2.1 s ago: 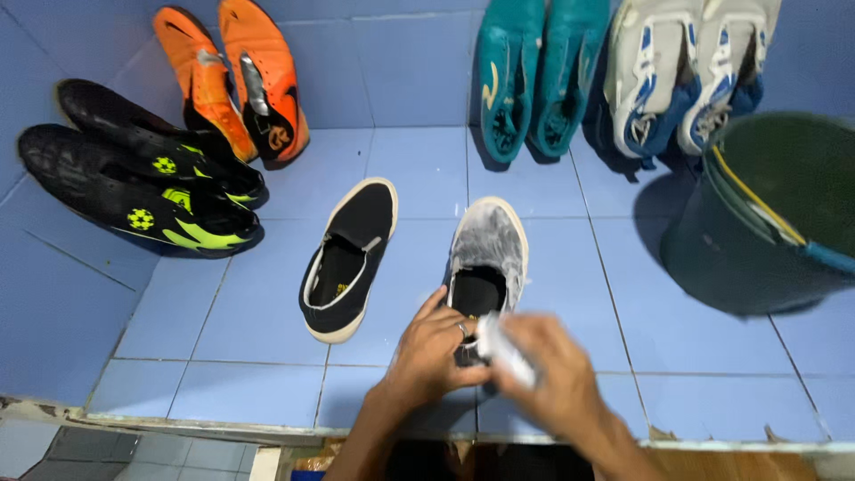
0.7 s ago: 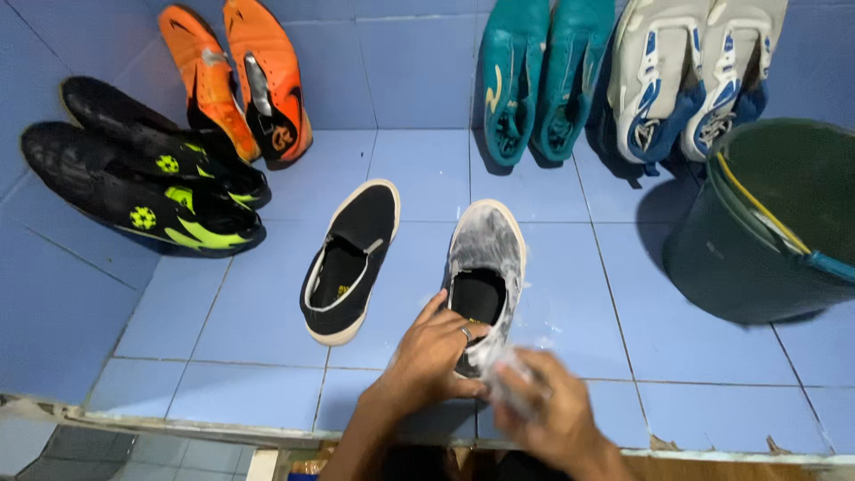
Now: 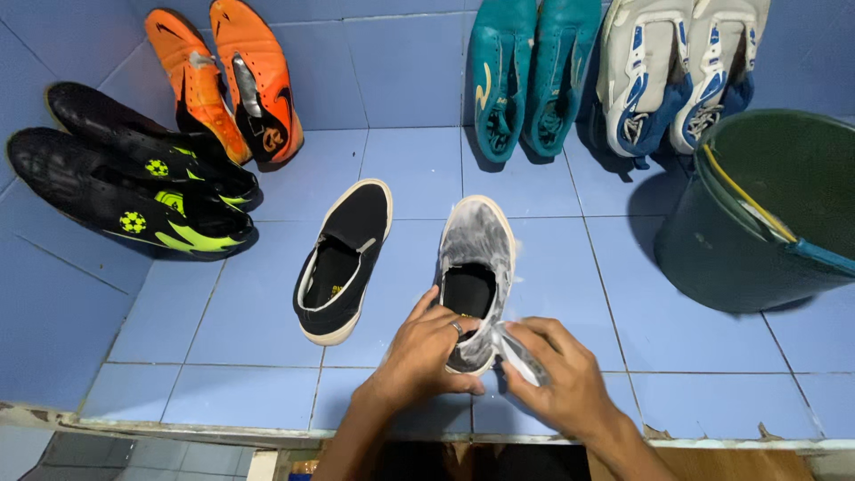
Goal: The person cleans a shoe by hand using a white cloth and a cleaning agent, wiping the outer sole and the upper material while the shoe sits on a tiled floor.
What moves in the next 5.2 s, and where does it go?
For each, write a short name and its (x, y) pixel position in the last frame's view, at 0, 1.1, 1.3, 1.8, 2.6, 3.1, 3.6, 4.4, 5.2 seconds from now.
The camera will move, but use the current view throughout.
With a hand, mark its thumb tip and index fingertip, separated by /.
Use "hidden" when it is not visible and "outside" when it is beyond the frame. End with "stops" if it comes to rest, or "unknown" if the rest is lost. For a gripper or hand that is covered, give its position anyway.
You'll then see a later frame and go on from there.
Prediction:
white scrubbing brush: (518, 355) (514, 366) (515, 361) (516, 354) (516, 324) (502, 345) (498, 366) (503, 365) (516, 333)
left hand: (483, 402)/(480, 332) (481, 395)/(479, 327) (478, 401)/(476, 330) (483, 398)/(479, 326) (481, 397)/(476, 329) (481, 396)/(479, 326) (475, 384)/(478, 329) (482, 393)/(476, 329) (480, 395)/(472, 323)
right hand: (507, 368)/(509, 332) (501, 382)/(506, 344) (502, 378)/(505, 337) (502, 367)/(505, 326) (506, 338)/(505, 300) (500, 366)/(491, 326) (490, 389)/(489, 351) (496, 378)/(494, 343) (501, 348)/(512, 309)

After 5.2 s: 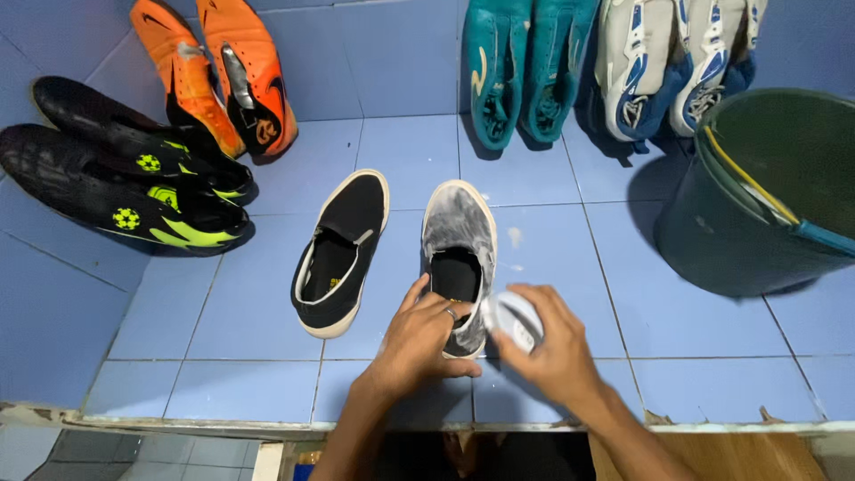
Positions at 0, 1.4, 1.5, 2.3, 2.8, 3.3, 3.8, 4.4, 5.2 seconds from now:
white scrubbing brush: (514, 322) (500, 338) (492, 345) (499, 351) (508, 337) (501, 352) (502, 350) (499, 358) (508, 345)
left hand: (479, 384)/(470, 313) (469, 353)/(497, 321) (469, 354)/(497, 315) (501, 330)/(475, 348) (499, 337)/(497, 347) (502, 330)/(471, 345) (487, 338)/(477, 348) (496, 332)/(471, 348) (506, 333)/(476, 349)
right hand: (500, 338)/(510, 298) (507, 345)/(486, 342) (505, 357)/(484, 356) (499, 360)/(492, 355) (504, 352)/(502, 335) (500, 362)/(491, 351) (497, 371)/(495, 347) (498, 366)/(491, 352) (499, 366)/(501, 340)

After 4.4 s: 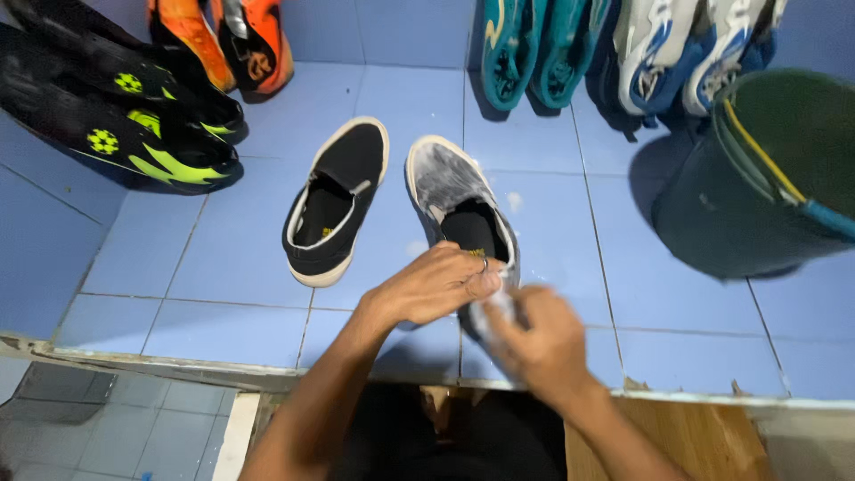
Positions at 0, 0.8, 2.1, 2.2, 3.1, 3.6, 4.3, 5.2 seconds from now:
white scrubbing brush: (494, 315) (504, 304) (507, 304) (498, 309) (520, 301) (521, 308) (519, 311) (540, 283)
left hand: (498, 286)/(467, 304) (509, 288)/(473, 304) (510, 286)/(508, 287) (509, 277)/(516, 270) (516, 262)/(531, 272) (521, 263)/(501, 300) (526, 256)/(514, 295) (486, 273)/(476, 270)
right hand: (492, 324)/(488, 309) (493, 324)/(499, 298) (498, 322)/(498, 292) (508, 321)/(487, 305) (521, 321)/(514, 288) (510, 322)/(514, 300) (510, 332)/(506, 315) (531, 306)/(533, 277)

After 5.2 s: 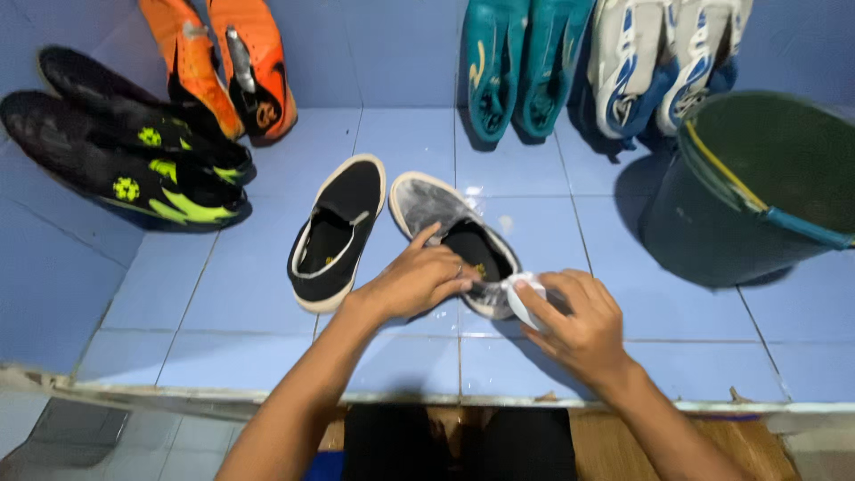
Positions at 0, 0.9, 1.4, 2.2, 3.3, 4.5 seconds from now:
soapy black slip-on shoe: (457, 244) (464, 248) (458, 268) (440, 270) (436, 274) (447, 286)
white scrubbing brush: (529, 301) (538, 299) (543, 287) (547, 252) (531, 258) (555, 255)
left hand: (478, 293)/(469, 292) (482, 288)/(477, 278) (510, 280)/(497, 276) (497, 267)/(483, 272) (491, 266)/(479, 267) (481, 309)/(479, 259)
right hand: (522, 323)/(521, 295) (536, 323)/(528, 289) (522, 306)/(542, 273) (522, 272)/(548, 242) (508, 273)/(532, 242) (541, 271)/(569, 230)

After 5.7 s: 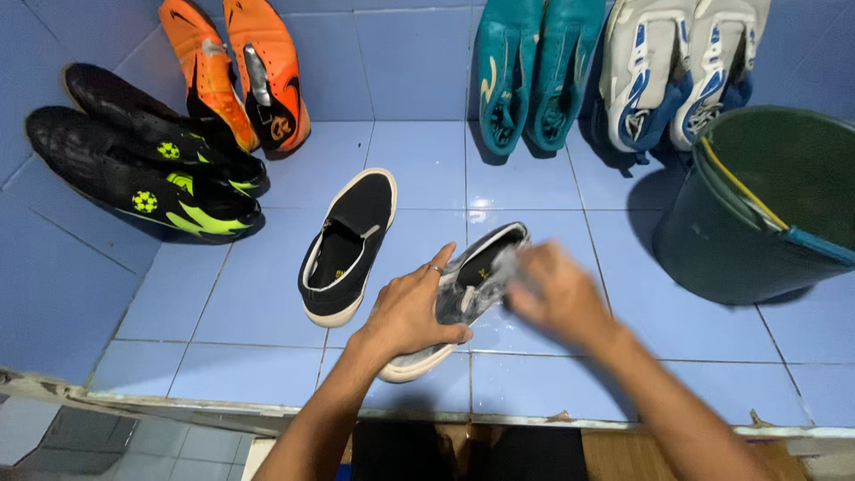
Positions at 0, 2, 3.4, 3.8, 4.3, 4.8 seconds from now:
soapy black slip-on shoe: (453, 299) (469, 285) stops
white scrubbing brush: (509, 271) (763, 167) (520, 286) (551, 266) (543, 268) (569, 242)
left hand: (464, 342)/(448, 251) (436, 376)/(409, 280) (446, 347)/(421, 316) stops
right hand: (509, 298)/(516, 269) (750, 210)/(755, 160) (519, 294)/(524, 254) (543, 280)/(552, 246) (534, 282)/(540, 245) (547, 264)/(561, 226)

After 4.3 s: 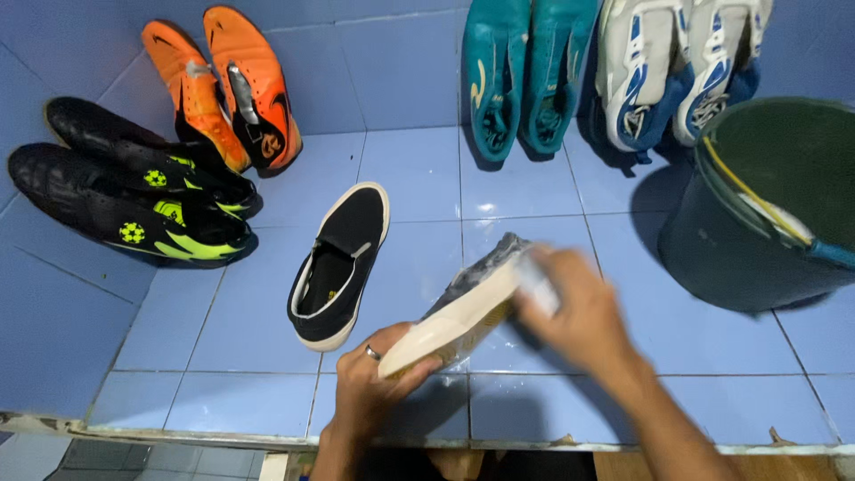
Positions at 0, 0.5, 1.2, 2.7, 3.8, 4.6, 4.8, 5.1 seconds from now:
white scrubbing brush: (536, 283) (562, 254) (507, 294) (477, 323) (507, 298) (512, 281) (490, 295) (488, 269)
right hand: (526, 297)/(531, 259) (541, 277)/(554, 237) (492, 320)/(497, 273) (461, 340)/(461, 298) (496, 314)/(497, 271) (498, 296)/(498, 254) (483, 303)/(484, 258) (481, 282)/(483, 241)

